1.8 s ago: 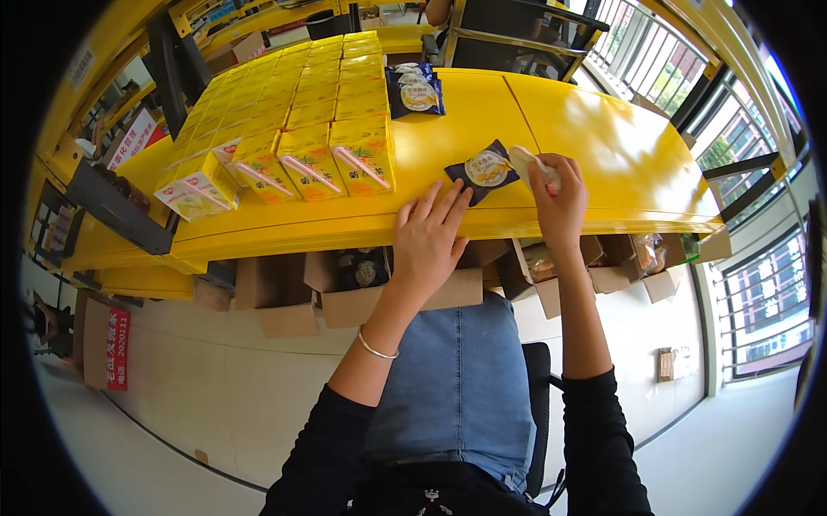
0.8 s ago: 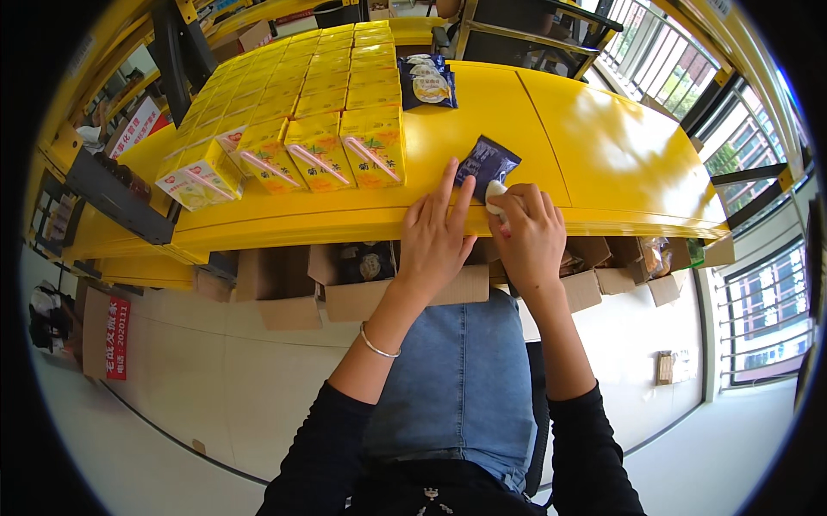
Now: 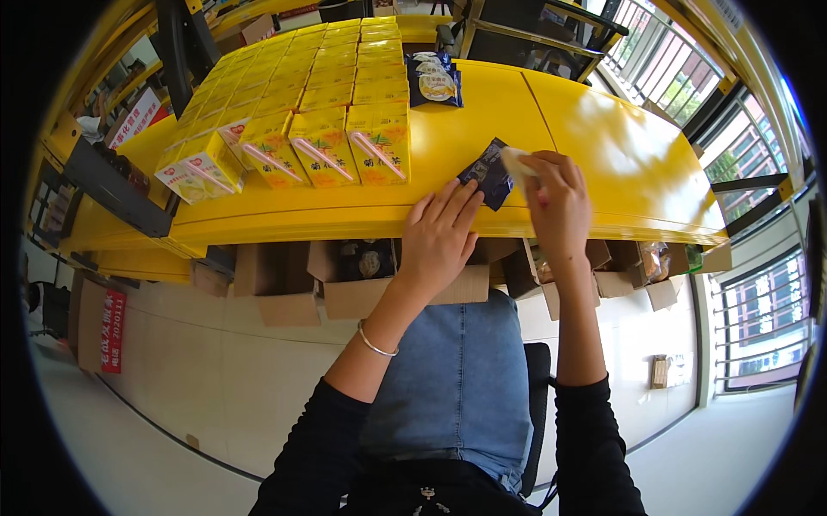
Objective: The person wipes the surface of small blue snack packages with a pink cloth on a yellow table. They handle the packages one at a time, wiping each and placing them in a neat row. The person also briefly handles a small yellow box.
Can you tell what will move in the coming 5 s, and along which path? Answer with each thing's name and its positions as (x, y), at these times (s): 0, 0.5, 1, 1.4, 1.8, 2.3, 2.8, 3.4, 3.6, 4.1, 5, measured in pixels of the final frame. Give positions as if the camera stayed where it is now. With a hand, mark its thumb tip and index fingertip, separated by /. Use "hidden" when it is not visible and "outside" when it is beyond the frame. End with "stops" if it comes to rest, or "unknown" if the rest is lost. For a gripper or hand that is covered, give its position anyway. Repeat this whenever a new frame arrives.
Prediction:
small blue snack package: (490, 173) (494, 178) (501, 173) (480, 171) (475, 176) (505, 163) (513, 162) (510, 159) (510, 159) (498, 153) (502, 156)
pink and white cloth: (526, 172) (509, 152) (545, 145) (569, 159) stops
left hand: (472, 232)/(478, 194) (473, 231)/(481, 193) (476, 230)/(485, 194) (474, 234)/(487, 199) (489, 229)/(496, 187) (491, 139)/(486, 141) (491, 141)/(489, 150) (487, 143)/(485, 151) (488, 144)/(486, 152) (463, 131)/(465, 142) (473, 137)/(476, 147)
right hand: (529, 183)/(520, 167) (509, 148)/(500, 137) (553, 147)/(549, 131) (515, 200)/(520, 176) (491, 184)/(511, 169) (512, 169)/(525, 150) (533, 153)/(527, 152) (543, 148)/(532, 157) (544, 148)/(532, 157) (535, 148)/(521, 154) (534, 149)/(530, 161)

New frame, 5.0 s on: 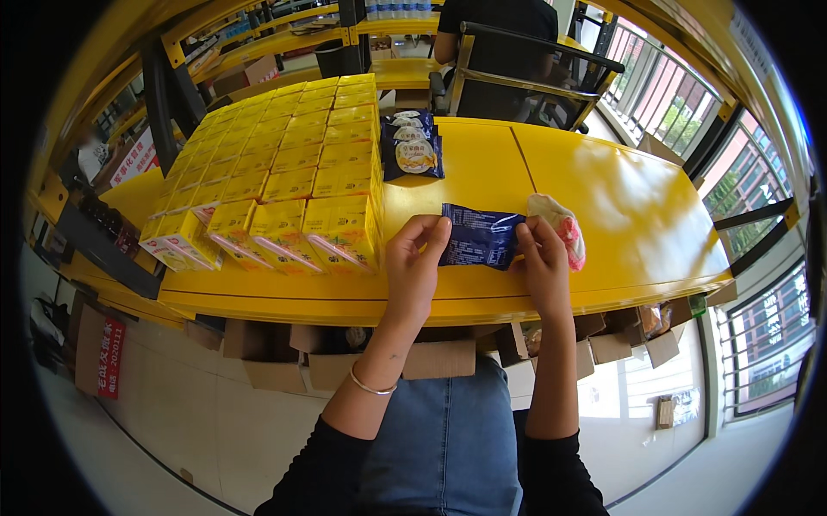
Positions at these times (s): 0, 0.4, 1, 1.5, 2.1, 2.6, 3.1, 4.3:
small blue snack package: (482, 237) (487, 244) (494, 239) (483, 230) (491, 224) (493, 230) (490, 226) (463, 212)
left hand: (449, 220)/(453, 230) (454, 223)/(454, 239) (457, 225)/(457, 233) (459, 225)/(456, 231) (481, 249)/(487, 233) (459, 231)/(454, 220) (491, 246)/(481, 213) (459, 232)/(448, 209)
right hand: (520, 225)/(516, 237) (522, 227)/(521, 239) (529, 225)/(525, 232) (520, 227)/(521, 213) (499, 242)/(504, 213) (507, 236)/(507, 222) (481, 259)/(491, 238) (488, 208)/(494, 203)

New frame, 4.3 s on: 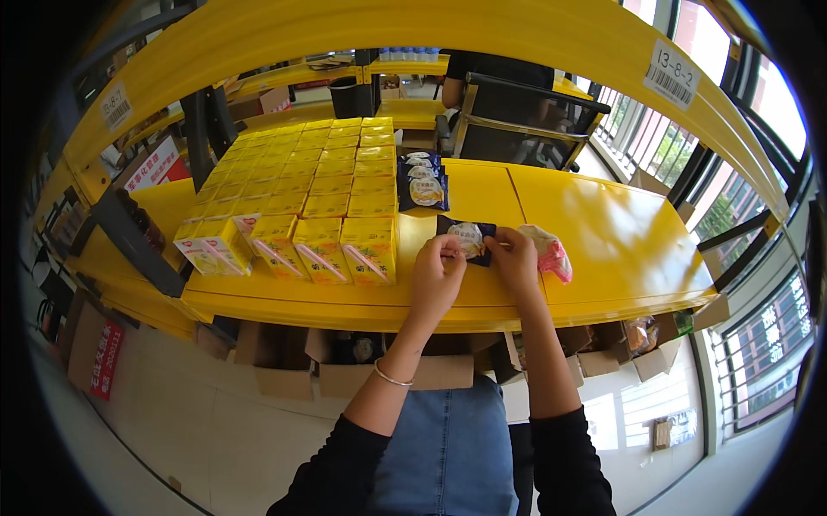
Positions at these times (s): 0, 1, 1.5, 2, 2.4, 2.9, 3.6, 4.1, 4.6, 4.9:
small blue snack package: (465, 240) (431, 199) (431, 196) (433, 203) (431, 210) stops
small blue snack package: hidden hidden hidden hidden hidden hidden hidden hidden (363, 358) (419, 328)
left hand: (462, 256)/(453, 237) (459, 251)/(429, 212) (461, 246)/(431, 209) (458, 242)/(433, 211) (476, 252)/(476, 246) (364, 353)/(368, 351) (372, 317)/(387, 323) (360, 321)/(377, 327) (348, 362)/(359, 352) (415, 342)/(413, 318)
right hand: (486, 238)/(492, 234) (452, 199)/(458, 190) (450, 204)/(457, 193) (456, 204)/(466, 188) (488, 218)/(493, 203) (390, 378)/(385, 353) (384, 354)/(383, 337) (377, 364)/(379, 341) (367, 402)/(353, 371) (442, 355)/(419, 334)

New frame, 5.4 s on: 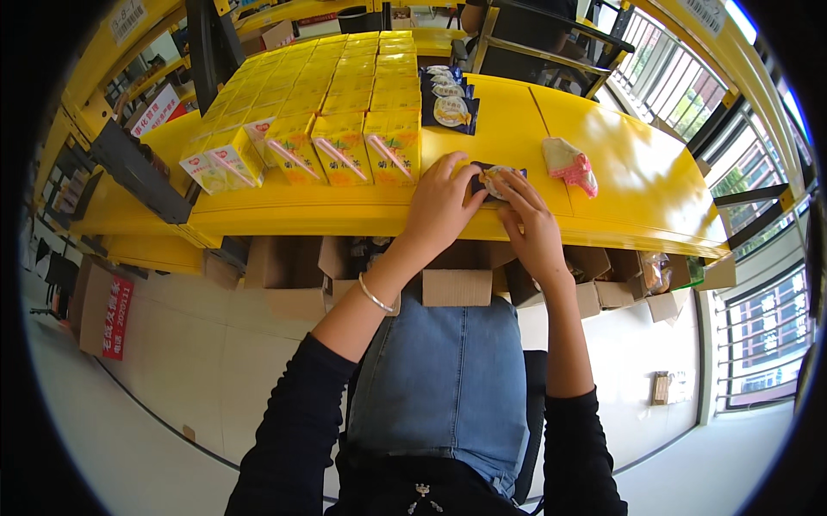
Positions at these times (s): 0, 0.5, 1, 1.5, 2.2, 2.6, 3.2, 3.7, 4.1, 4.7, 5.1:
pink and white cloth: (570, 165) (564, 166) (491, 181) (530, 162) (553, 149) (559, 175) (529, 179) (534, 168) (531, 170) (510, 196) (539, 191)
small blue snack package: (499, 182) (517, 186) (531, 181) (523, 179) (518, 188) (517, 183) (499, 184) (497, 186) (498, 193) (500, 186) (500, 177)
left hand: (482, 189)/(475, 165) (498, 208)/(490, 183) (483, 243)/(493, 201) (479, 237)/(508, 197) (479, 236)/(510, 198) (485, 238)/(509, 197) (505, 196)/(502, 166) (495, 176)/(482, 170) (485, 184)/(485, 174) (482, 182)/(484, 175) (478, 177)/(480, 166)
right hand: (508, 210)/(498, 184) (561, 183)/(568, 163) (504, 206)/(498, 187) (538, 173)/(534, 168) (559, 176)/(555, 154) (562, 199)/(560, 179) (531, 203)/(531, 183) (543, 188)/(537, 172) (532, 194)/(527, 174) (530, 227)/(525, 206) (538, 207)/(539, 192)

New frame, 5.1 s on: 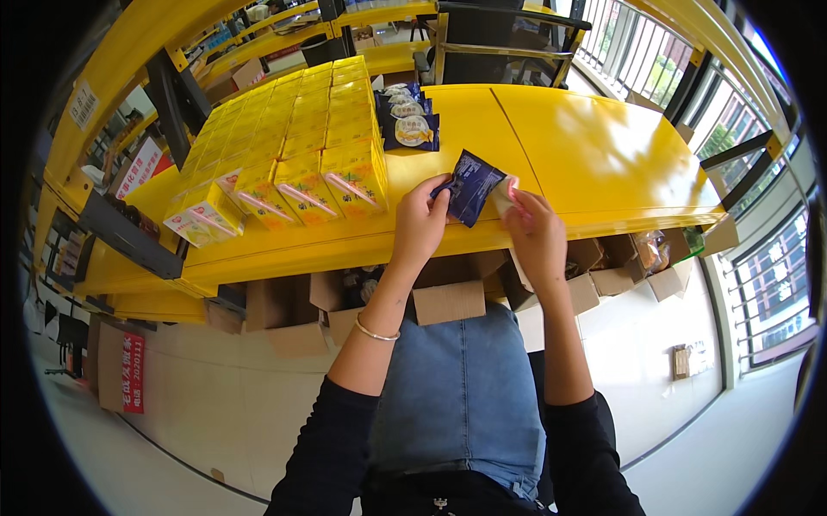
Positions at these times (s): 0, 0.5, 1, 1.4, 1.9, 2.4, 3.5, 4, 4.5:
pink and white cloth: (508, 196) (484, 207) (482, 230) (472, 196) (538, 170) stops
small blue snack package: (469, 187) (466, 188) (459, 183) (461, 190) (466, 190) (493, 184) (502, 178) (480, 184) (454, 167)
left hand: (446, 192)/(447, 179) (444, 190)/(445, 180) (442, 189)/(440, 179) (455, 202)/(448, 188) (456, 191)/(451, 182) (460, 192)/(451, 169) (438, 181)/(443, 177) (441, 186)/(434, 182) (440, 185)/(420, 168)
right hand: (511, 212)/(510, 196) (494, 229)/(485, 216) (498, 243)/(486, 224) (493, 209)/(482, 190) (481, 219)/(481, 178) (494, 185)/(493, 178) (524, 166)/(510, 175) (501, 177)/(500, 192) (468, 159)/(472, 158)

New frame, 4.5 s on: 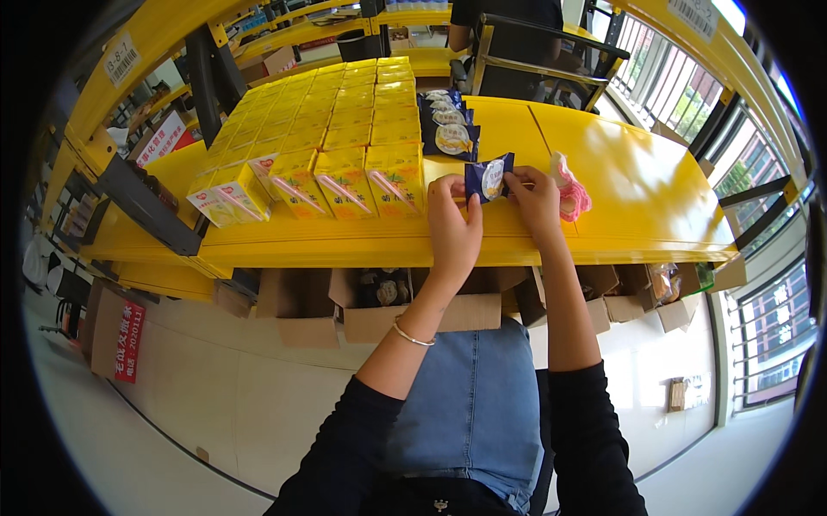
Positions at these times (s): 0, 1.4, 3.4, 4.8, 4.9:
small blue snack package: (490, 179) (453, 143) (455, 155) stops
small blue snack package: hidden hidden hidden (454, 280) (464, 255)
left hand: (479, 197)/(463, 177) (486, 195)/(459, 156) (395, 255)/(405, 261) (451, 291)/(454, 277) (469, 268)/(466, 253)
right hand: (507, 174)/(510, 174) (476, 149)/(482, 145) (399, 282)/(397, 273) (471, 312)/(463, 280) (495, 276)/(480, 248)

